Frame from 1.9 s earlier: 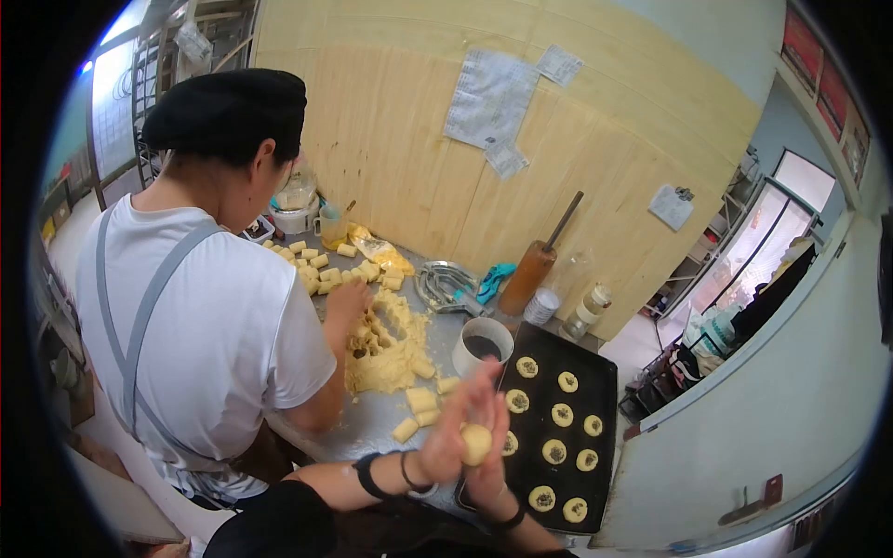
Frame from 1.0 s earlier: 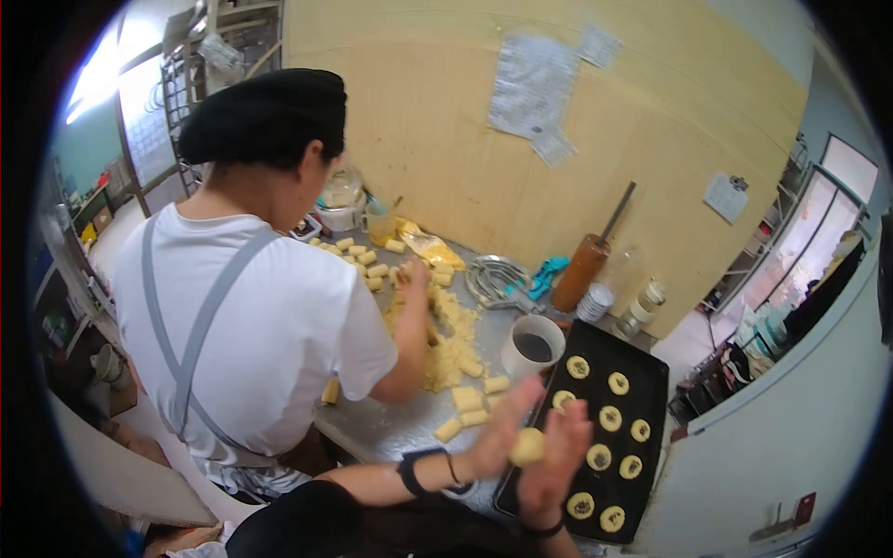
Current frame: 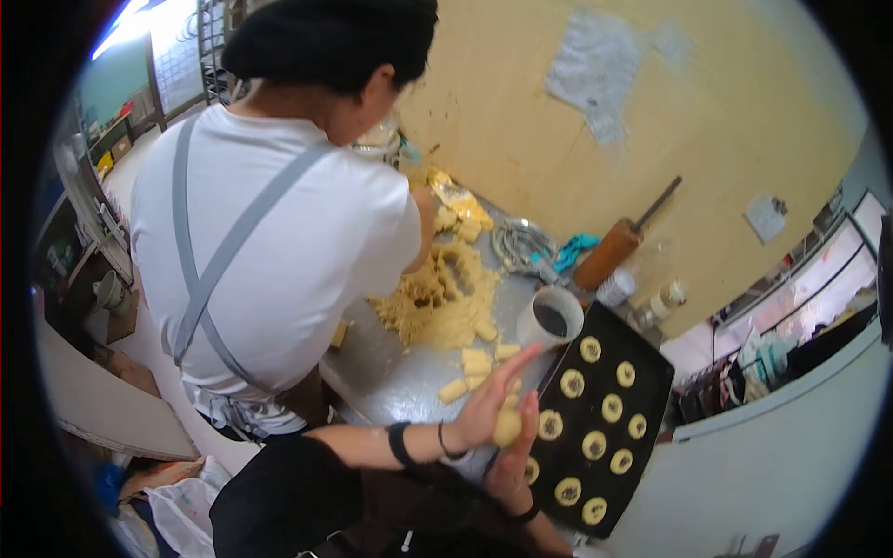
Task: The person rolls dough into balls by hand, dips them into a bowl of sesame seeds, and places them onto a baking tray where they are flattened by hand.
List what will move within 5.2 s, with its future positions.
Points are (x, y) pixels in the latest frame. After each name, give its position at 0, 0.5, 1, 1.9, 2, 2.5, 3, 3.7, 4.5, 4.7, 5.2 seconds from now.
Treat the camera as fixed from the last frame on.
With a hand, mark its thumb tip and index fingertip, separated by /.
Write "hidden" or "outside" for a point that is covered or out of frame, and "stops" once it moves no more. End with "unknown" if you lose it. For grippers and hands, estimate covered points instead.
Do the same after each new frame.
yellow dough ball: (505, 427) (445, 416) (454, 430) (451, 436) (456, 444) (459, 451) (495, 434) (672, 393) (659, 394) (656, 394) (650, 394)
left hand: (497, 377)/(532, 349) (451, 397)/(462, 408) (453, 436)/(467, 420) (449, 445)/(459, 430) (452, 453)/(467, 440) (450, 454)/(464, 451) (486, 424)/(500, 412) (472, 405)/(480, 403) (478, 394)/(480, 399) (484, 394)/(484, 399) (455, 383)/(458, 386)
right hand: (529, 444)/(552, 397) (547, 440)/(565, 405) (524, 446)/(548, 420) (478, 440)/(481, 443) (476, 439)/(481, 442) (503, 433)/(508, 429) (490, 453)/(507, 417) (667, 395)/(677, 389) (645, 372)/(656, 365) (643, 373)/(657, 365) (653, 391)/(665, 400)

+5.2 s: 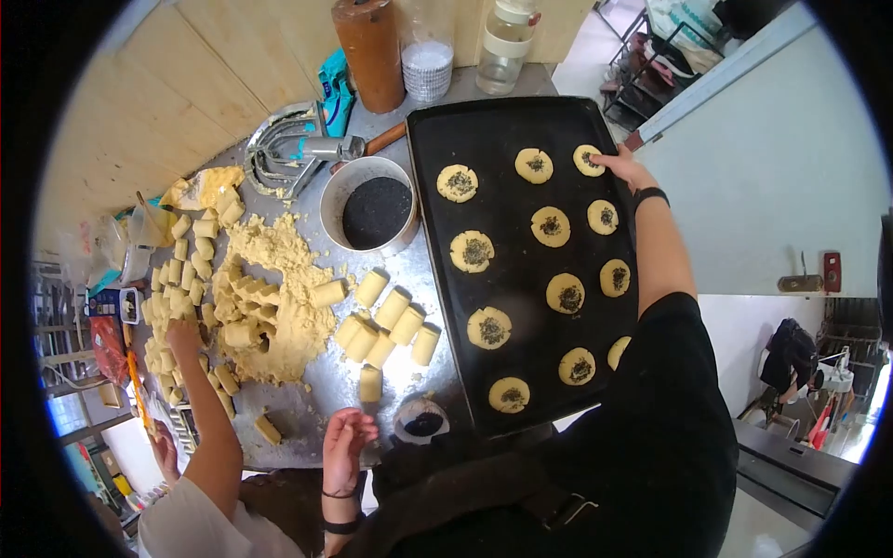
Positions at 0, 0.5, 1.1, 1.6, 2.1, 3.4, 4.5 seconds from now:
yellow dough piece: (370, 384) (370, 384) (369, 375) (373, 464) hidden (405, 521) (379, 531)
left hand: (348, 423)/(356, 412) (334, 419)/(341, 415) (387, 387)/(376, 373) (344, 446)/(362, 434) (376, 469)/(391, 447) outside/(361, 514) outside/(296, 544)
right hand: (590, 156)/(613, 148) (602, 147)/(608, 141) (623, 196)/(630, 162) (363, 506)/(343, 479) (377, 503)/(354, 492) outside/(363, 487) outside/(355, 512)

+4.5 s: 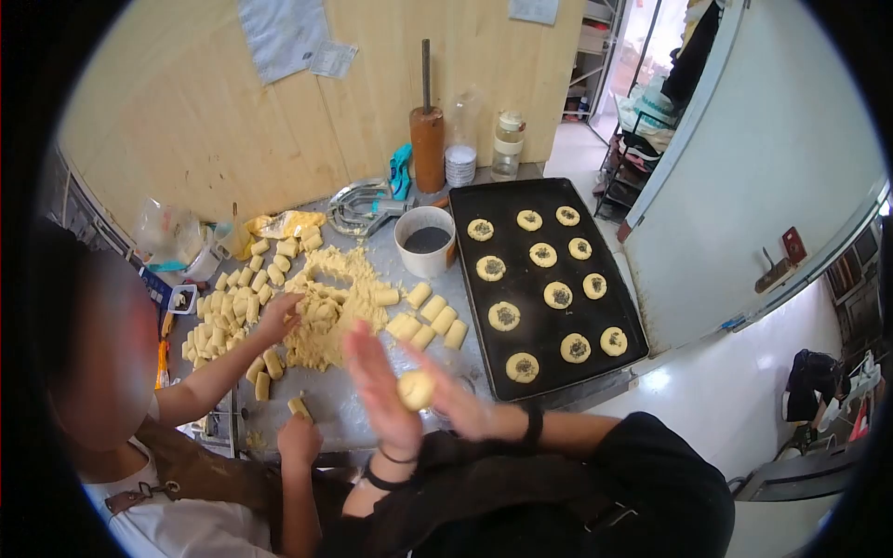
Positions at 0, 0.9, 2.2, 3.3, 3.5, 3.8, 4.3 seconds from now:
yellow dough piece: (416, 389) (437, 395) (520, 372) hidden hidden (472, 199) (471, 203)
left hand: (378, 395)/(358, 334) (414, 382)/(437, 357) (516, 362)/(498, 335) (443, 369)/(444, 362) (447, 358)/(448, 353) (438, 356)/(440, 350) (414, 372)/(410, 369)
right hand: (431, 392)/(405, 348) (444, 417)/(414, 357) (533, 380)/(511, 352) (453, 200)/(452, 177) (449, 204)/(449, 182) (462, 179)/(466, 168) (472, 205)/(487, 201)

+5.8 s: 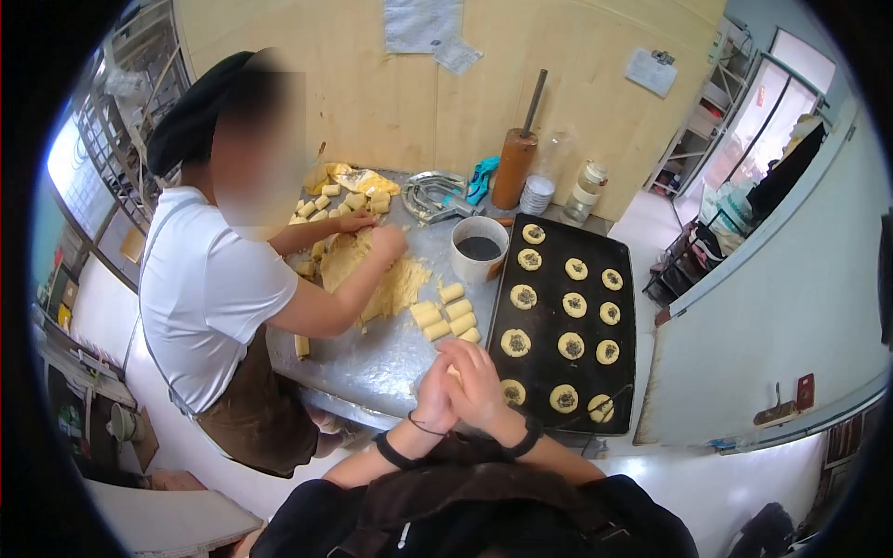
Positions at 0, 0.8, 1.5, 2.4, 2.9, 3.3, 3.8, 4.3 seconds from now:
yellow dough piece: (453, 372) (469, 372) (462, 372) (462, 385) (454, 376) (425, 382) (443, 388) (564, 299)
left hand: (440, 354)/(466, 348) (430, 367)/(442, 304) (434, 400)/(440, 316) (420, 366)/(416, 306) (444, 363)/(467, 352) (438, 378)/(437, 368) (452, 388)/(457, 378) (495, 380)/(492, 357)
right hand: (446, 372)/(443, 348) (526, 371)/(498, 288) (517, 380)/(486, 295) (531, 363)/(500, 290) (473, 376)/(461, 322) (554, 348)/(547, 317) (513, 363)/(513, 324) (558, 306)/(560, 277)

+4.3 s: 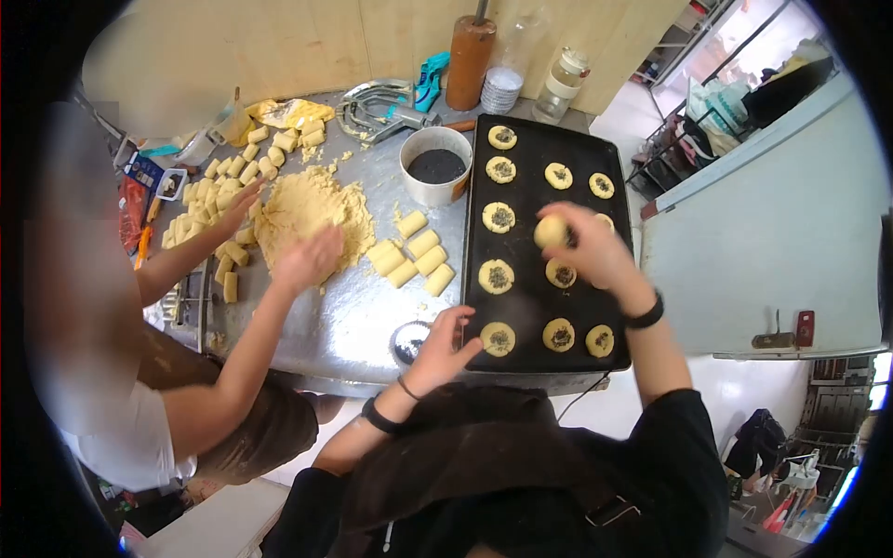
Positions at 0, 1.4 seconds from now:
yellow dough piece: (553, 233) (556, 151)
left hand: (477, 343)/(470, 313) (496, 348)/(501, 322)
right hand: (548, 251)/(547, 213) (563, 134)/(574, 136)

